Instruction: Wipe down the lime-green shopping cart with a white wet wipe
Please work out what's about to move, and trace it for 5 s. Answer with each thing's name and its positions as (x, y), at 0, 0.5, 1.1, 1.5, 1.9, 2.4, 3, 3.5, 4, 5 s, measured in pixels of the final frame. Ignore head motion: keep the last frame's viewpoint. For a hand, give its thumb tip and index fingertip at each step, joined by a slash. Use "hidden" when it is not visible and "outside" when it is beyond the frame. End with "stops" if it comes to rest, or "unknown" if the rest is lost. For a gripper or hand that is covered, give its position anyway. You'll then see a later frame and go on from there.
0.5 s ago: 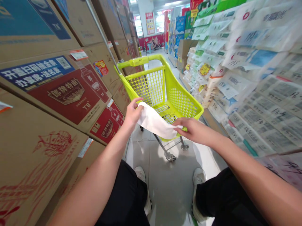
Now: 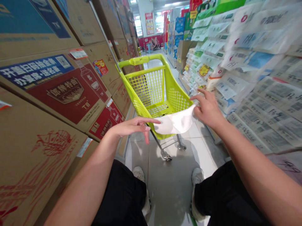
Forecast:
lime-green shopping cart: (158, 95) (157, 95) (156, 95) (158, 96) (162, 96) (166, 97) (175, 97) (178, 97) (174, 98) (173, 98)
white wet wipe: (175, 122) (176, 121) (168, 124) (176, 126) (179, 128) (181, 130) (183, 136) (163, 139) (159, 135) (172, 127)
left hand: (153, 128)/(159, 125) (155, 116)/(152, 104) (148, 113)/(146, 102) (150, 117)/(149, 103) (152, 119)/(148, 104) (149, 120)/(148, 104) (151, 118)/(157, 103) (150, 112)/(149, 106) (152, 142)/(149, 138) (166, 139)/(165, 130)
right hand: (196, 107)/(189, 101) (164, 130)/(162, 125) (153, 127)/(153, 120) (155, 131)/(161, 129) (153, 134)/(159, 133) (158, 136)/(164, 136) (157, 136)/(162, 135) (171, 129)/(171, 122) (170, 125)/(168, 124) (186, 106)/(183, 99)

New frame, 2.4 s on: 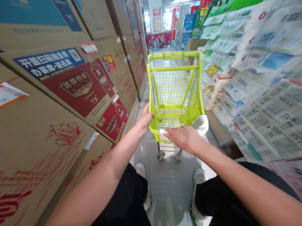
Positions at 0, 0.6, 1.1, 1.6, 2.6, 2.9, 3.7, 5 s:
lime-green shopping cart: (175, 95) (184, 95) (187, 96) (183, 96) stops
white wet wipe: (188, 129) (190, 135) (170, 136) (167, 133) (180, 125) (185, 122) (191, 117) (193, 115)
left hand: (156, 118)/(155, 102) (159, 116)/(164, 100) (157, 109)/(157, 103) (159, 139)/(155, 135) (174, 137)/(172, 128) (172, 131)/(173, 132) (165, 149)/(161, 138) (170, 143)/(162, 137)
right hand: (164, 134)/(170, 134) (164, 133)/(168, 133) (178, 127)/(179, 121) (178, 123)/(175, 122) (195, 105)/(192, 98) (177, 115)/(178, 119) (177, 116)/(183, 120) (169, 128)/(175, 130)

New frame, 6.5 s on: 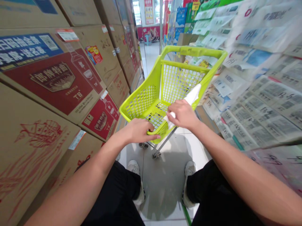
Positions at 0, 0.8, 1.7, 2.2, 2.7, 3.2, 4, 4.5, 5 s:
white wet wipe: (186, 104) (198, 96) (204, 93) (219, 88) (220, 90) (169, 113) (203, 94) (171, 112) (164, 117)
left hand: (159, 137)/(148, 136) (140, 134)/(140, 134) (142, 124)/(143, 123) (140, 127)/(141, 128) (138, 128)/(138, 128) (147, 126)/(148, 126) (148, 129)/(144, 130) (146, 129)/(143, 130) (146, 130)/(148, 129)
right hand: (164, 117)/(169, 118) (179, 100)/(181, 105) (181, 102)/(179, 96) (202, 83)/(200, 82) (205, 84)/(202, 82) (156, 121)/(155, 113) (187, 95)/(187, 90) (166, 114)/(165, 103) (154, 132)/(149, 116)

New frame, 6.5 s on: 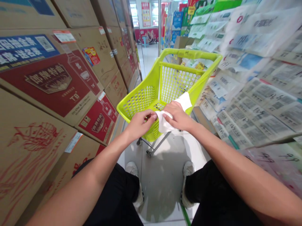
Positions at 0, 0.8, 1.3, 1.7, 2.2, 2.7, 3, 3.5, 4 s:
lime-green shopping cart: (168, 93) (172, 86) (169, 87) (166, 88) (165, 90) (166, 90) (167, 90) (166, 89) (161, 90)
white wet wipe: (173, 112) (177, 111) (185, 116) (184, 116) (182, 122) (185, 121) (184, 124) (191, 118) (191, 118)
left hand: (156, 116)/(155, 121) (165, 117)/(165, 101) (169, 119)/(168, 117) (158, 121)/(158, 113) (158, 125)/(155, 115) (158, 124)/(158, 112) (166, 120)/(167, 114) (163, 109)/(169, 93) (147, 101)/(152, 90)
right hand: (163, 115)/(164, 117) (175, 103)/(173, 103) (180, 115)/(181, 117) (173, 123)/(177, 121) (159, 126)/(165, 124) (170, 125)/(174, 126) (166, 121)/(171, 122) (180, 114)/(183, 117) (180, 114)/(185, 117)

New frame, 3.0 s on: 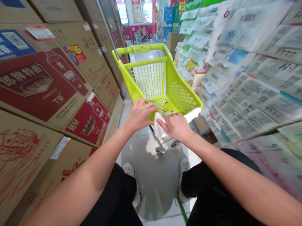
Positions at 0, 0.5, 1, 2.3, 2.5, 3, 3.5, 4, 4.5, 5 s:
white wet wipe: (176, 122) (182, 116) (182, 116) (185, 110) (186, 110) (180, 110) (172, 108) (173, 109) (174, 109) (165, 109)
left hand: (157, 119)/(158, 113) (154, 108)/(159, 91) (137, 100)/(142, 88) (149, 102)/(151, 94) (144, 102)/(144, 96) (143, 100)/(143, 95) (149, 102)/(148, 95) (151, 100)/(153, 97) (153, 104)/(155, 96) (151, 103)/(147, 94)
right hand: (157, 120)/(163, 121) (171, 111)/(175, 114) (172, 112)/(177, 115) (168, 98)/(169, 94) (179, 97)/(183, 103) (170, 109)/(183, 96) (166, 98)/(169, 102) (169, 99)/(173, 105) (174, 95)/(173, 97) (158, 105)/(161, 101)

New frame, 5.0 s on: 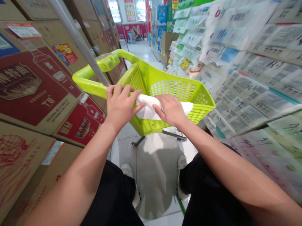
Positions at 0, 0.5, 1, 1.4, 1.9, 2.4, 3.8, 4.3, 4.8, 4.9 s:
lime-green shopping cart: (149, 92) (145, 91) (149, 94) (149, 93) (146, 92) (142, 92) (147, 92) (144, 92) (147, 92) (149, 92)
white wet wipe: (160, 108) (156, 109) (164, 111) (179, 114) (166, 110) (173, 108) (163, 107) (175, 108) (164, 108) (167, 107)
left hand: (146, 103)/(142, 93) (139, 102)/(137, 95) (147, 107)/(144, 97) (136, 103)/(140, 96) (136, 101)/(139, 96) (135, 102)/(138, 96) (139, 101)/(142, 96) (136, 100)/(139, 96) (141, 101)/(146, 97) (140, 101)/(144, 96)
right hand: (154, 104)/(156, 100) (168, 100)/(171, 103) (152, 100)/(159, 105) (168, 103)/(174, 108) (150, 100)/(160, 103) (162, 103)/(170, 103) (146, 106)/(158, 101) (160, 107)/(170, 104) (149, 107)/(155, 100) (154, 107)/(158, 101)

